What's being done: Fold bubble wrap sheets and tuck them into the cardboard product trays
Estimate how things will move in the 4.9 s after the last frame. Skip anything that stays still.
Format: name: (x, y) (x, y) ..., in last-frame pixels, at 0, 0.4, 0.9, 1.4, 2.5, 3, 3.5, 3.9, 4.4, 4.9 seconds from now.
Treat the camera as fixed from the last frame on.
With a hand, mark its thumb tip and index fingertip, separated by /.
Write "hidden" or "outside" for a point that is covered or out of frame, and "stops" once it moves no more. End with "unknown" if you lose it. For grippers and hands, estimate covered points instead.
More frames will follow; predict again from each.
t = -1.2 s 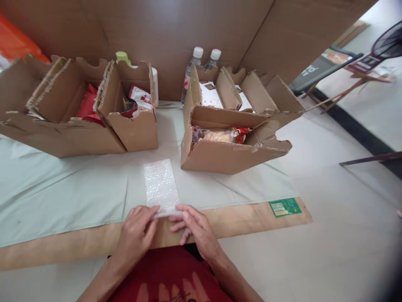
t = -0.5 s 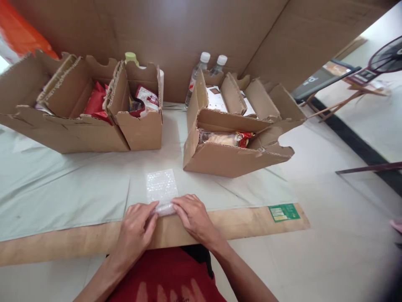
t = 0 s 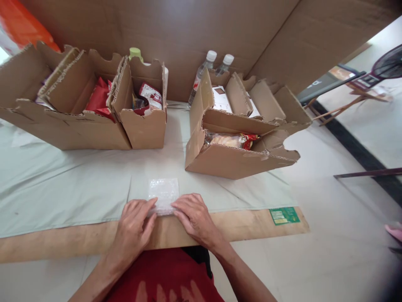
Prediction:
bubble wrap sheet: (163, 197) (159, 193) (165, 220) (305, 141) (258, 159) (236, 165) (213, 160) (244, 184) (217, 186) (201, 174)
cardboard tray with clear and red snack packs: (235, 148) (235, 148) (235, 148) (235, 148) (238, 152) (200, 160) (165, 160) (226, 174) (208, 168) (206, 151)
left hand: (152, 211)/(159, 201) (147, 199)/(145, 194) (164, 217)/(160, 210) (218, 167)/(228, 141) (202, 166)/(188, 140) (158, 173)/(152, 156) (128, 172)/(115, 149) (179, 172)/(174, 152) (188, 197)/(179, 174) (191, 189)/(180, 161)
right hand: (175, 207)/(169, 205) (170, 200)/(165, 195) (176, 225)/(176, 202) (330, 152)/(319, 147) (275, 172)/(273, 163) (253, 181)/(247, 170) (233, 188)/(231, 174) (247, 207)/(248, 195) (225, 194)/(222, 184) (208, 182)/(209, 178)

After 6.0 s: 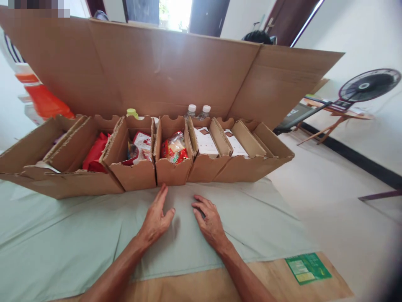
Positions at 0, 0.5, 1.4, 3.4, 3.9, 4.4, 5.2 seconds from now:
cardboard tray with maroon and white pouch: (133, 155) (133, 155) (178, 239) (185, 193) stops
bubble wrap sheet: hidden hidden hidden outside (100, 287) (161, 283) (167, 254)
left hand: (171, 207)/(166, 185) (151, 236)/(157, 220) (118, 264)/(117, 232) outside (39, 284)/(64, 255) (111, 267)/(112, 259) (144, 278)/(146, 245)
right hand: (195, 209)/(190, 207) (147, 175)/(145, 157) (253, 260)/(253, 227) (198, 233)/(199, 225) (151, 291)/(153, 257) (196, 270)/(196, 268) (153, 265)/(146, 245)

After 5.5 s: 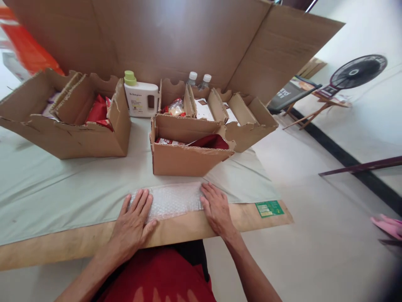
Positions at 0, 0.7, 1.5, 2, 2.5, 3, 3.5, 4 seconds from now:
bubble wrap sheet: (173, 200) (151, 217) (140, 194) (137, 192) (141, 193) (140, 192) (138, 196) (138, 206)
left hand: (152, 217)/(153, 197) (119, 190)/(122, 179) (132, 218)/(137, 213) (133, 209)/(133, 194) (134, 209)/(130, 190) (132, 208)/(128, 190) (132, 208)/(135, 194) (128, 212)/(132, 197)
right hand: (201, 196)/(197, 186) (181, 219)/(177, 202) (163, 223)/(160, 210) (155, 224)/(142, 211) (154, 206)/(151, 191) (155, 217)/(144, 211) (150, 207)/(145, 201) (149, 208)/(142, 203)

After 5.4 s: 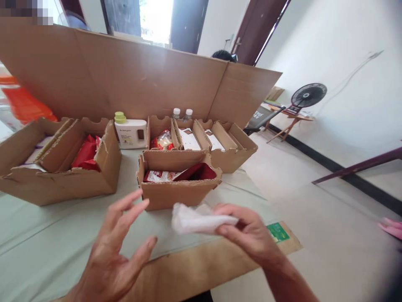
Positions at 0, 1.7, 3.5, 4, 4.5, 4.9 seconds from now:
cardboard tray with maroon and white pouch: (177, 180) (178, 178) (115, 214) (103, 210) (124, 182) (129, 150)
bubble wrap sheet: (202, 220) (175, 188) hidden (131, 193) (141, 182) (140, 149)
left hand: (149, 228)/(150, 201) (146, 206)/(134, 181) (96, 264)/(81, 244) unknown
right hand: (214, 225)/(208, 220) (217, 193)/(218, 174) (160, 192)/(157, 173) (139, 175)/(144, 158) (156, 177)/(147, 171) (167, 177)/(159, 179)

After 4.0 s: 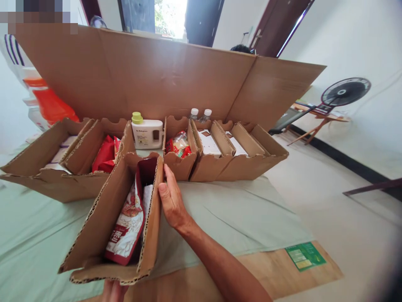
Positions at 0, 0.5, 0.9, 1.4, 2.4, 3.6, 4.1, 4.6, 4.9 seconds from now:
cardboard tray with maroon and white pouch: (122, 220) (143, 189) (147, 154) (142, 145) stops
bubble wrap sheet: (148, 199) (158, 189) (156, 152) (153, 147) stops
cardboard tray with red snack bags: (99, 156) (99, 156) (99, 156) (99, 156) (154, 253) (168, 201) stops
bubble wrap sheet: hidden hidden hidden hidden (3, 185) (15, 181) outside outside outside
right hand: (160, 184)/(162, 163) (175, 185)/(164, 176) (184, 183)/(174, 184) (126, 188)/(120, 167) (221, 285)/(216, 231) unknown

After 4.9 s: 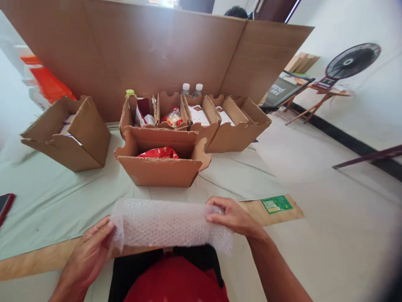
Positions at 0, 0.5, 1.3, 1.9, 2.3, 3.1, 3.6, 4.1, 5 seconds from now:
bubble wrap sheet: (168, 225) (169, 203) (163, 204) (167, 209) (127, 221) (120, 198) (108, 203) (107, 205) (112, 227)
left hand: (116, 225)/(113, 219) (142, 177)/(137, 169) (151, 216)/(157, 208) (122, 210)/(121, 210) (113, 171)/(114, 157) (112, 214)/(109, 205) (104, 226)/(106, 211) (99, 227)/(101, 212) (112, 227)/(115, 222)
right hand: (205, 217)/(206, 215) (186, 177)/(188, 171) (210, 208)/(205, 198) (203, 210)/(202, 209) (143, 268)/(141, 225) (138, 230)/(133, 211) (129, 214)/(123, 210) (123, 217)/(119, 211) (122, 237)/(127, 209)

